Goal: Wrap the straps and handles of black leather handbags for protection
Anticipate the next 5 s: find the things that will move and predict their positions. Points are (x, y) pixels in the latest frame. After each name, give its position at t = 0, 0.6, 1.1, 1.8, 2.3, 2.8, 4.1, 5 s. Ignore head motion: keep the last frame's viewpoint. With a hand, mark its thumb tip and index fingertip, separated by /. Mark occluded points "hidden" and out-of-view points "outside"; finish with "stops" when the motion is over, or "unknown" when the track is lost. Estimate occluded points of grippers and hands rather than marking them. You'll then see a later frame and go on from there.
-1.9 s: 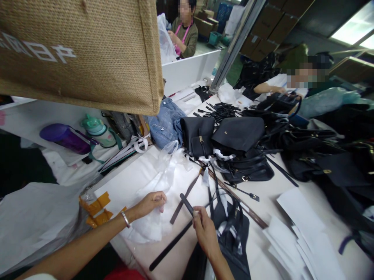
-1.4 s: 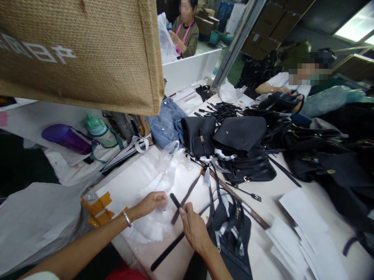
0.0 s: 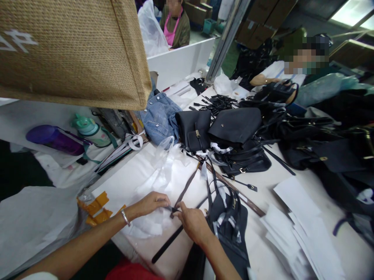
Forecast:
black leather strap: (174, 210) (172, 209) (179, 203) (176, 205) (192, 200) (175, 203) (177, 198) (176, 196)
translucent protective sleeve: (166, 199) (166, 200) (168, 195) (169, 196) (180, 187) (169, 195) stops
left hand: (169, 205)/(170, 208) (171, 203)/(171, 207) (167, 200)/(169, 197) (170, 200)/(170, 199) (160, 187)/(164, 178) (176, 199)/(173, 208) (170, 201)/(171, 201) (171, 203)/(169, 213)
right hand: (177, 213)/(178, 208) (171, 212)/(174, 210) (182, 206)/(182, 210) (177, 207)/(176, 211) (194, 203)/(192, 210) (177, 210)/(178, 208) (177, 209)/(177, 212) (177, 204)/(177, 213)

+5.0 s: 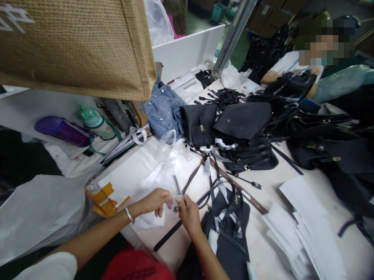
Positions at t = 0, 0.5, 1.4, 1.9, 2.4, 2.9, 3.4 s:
left hand: (173, 197)/(172, 207) (174, 204)/(172, 206) (172, 200)/(168, 204) (170, 198)/(168, 198) (170, 197)/(167, 202) stops
right hand: (179, 198)/(179, 207) (178, 203)/(177, 206) (175, 200)/(176, 207) (175, 201)/(176, 207) (170, 205)/(172, 203) (170, 202)/(174, 208) (174, 205)/(172, 208)

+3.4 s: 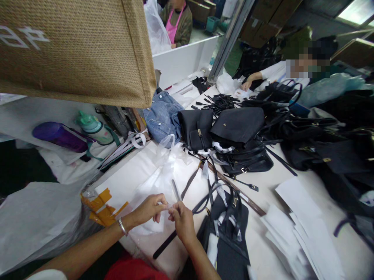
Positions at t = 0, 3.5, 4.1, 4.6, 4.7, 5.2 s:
black leather strap: (176, 193) (182, 209) (173, 195) (174, 195) stops
left hand: (168, 206)/(166, 207) (174, 210)/(173, 210) (168, 206)/(170, 200) (167, 205)/(166, 206) (165, 202)/(164, 205) (160, 197)/(160, 200)

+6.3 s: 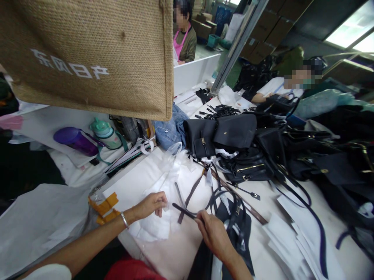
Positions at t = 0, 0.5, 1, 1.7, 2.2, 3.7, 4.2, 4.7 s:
black leather strap: (181, 197) (181, 197) (181, 197) (181, 197) (181, 197) hidden hidden outside
black leather strap: (186, 212) (184, 216) (182, 217) (185, 219) (178, 206) hidden hidden outside
translucent protective sleeve: (172, 194) (172, 196) (175, 198) (178, 196) (177, 195) hidden hidden outside
left hand: (166, 204)/(165, 205) (169, 208)/(168, 209) (174, 209)/(174, 213) (187, 217)/(184, 221) (186, 211)/(184, 216) (178, 177)/(182, 168) (179, 178)/(182, 168) (181, 179)/(182, 168)
right hand: (199, 220)/(198, 221) (196, 221)/(196, 222) (192, 224)/(190, 218) (188, 227)/(186, 217) (186, 220)/(187, 207) unknown

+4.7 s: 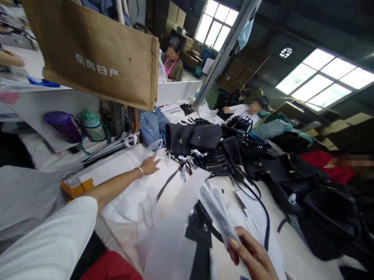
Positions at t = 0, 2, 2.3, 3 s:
black leather strap: (215, 214) outside outside (138, 257)
translucent protective sleeve: (178, 218) outside outside outside
right hand: (235, 241)/(233, 251) outside outside (161, 245)/(164, 243)

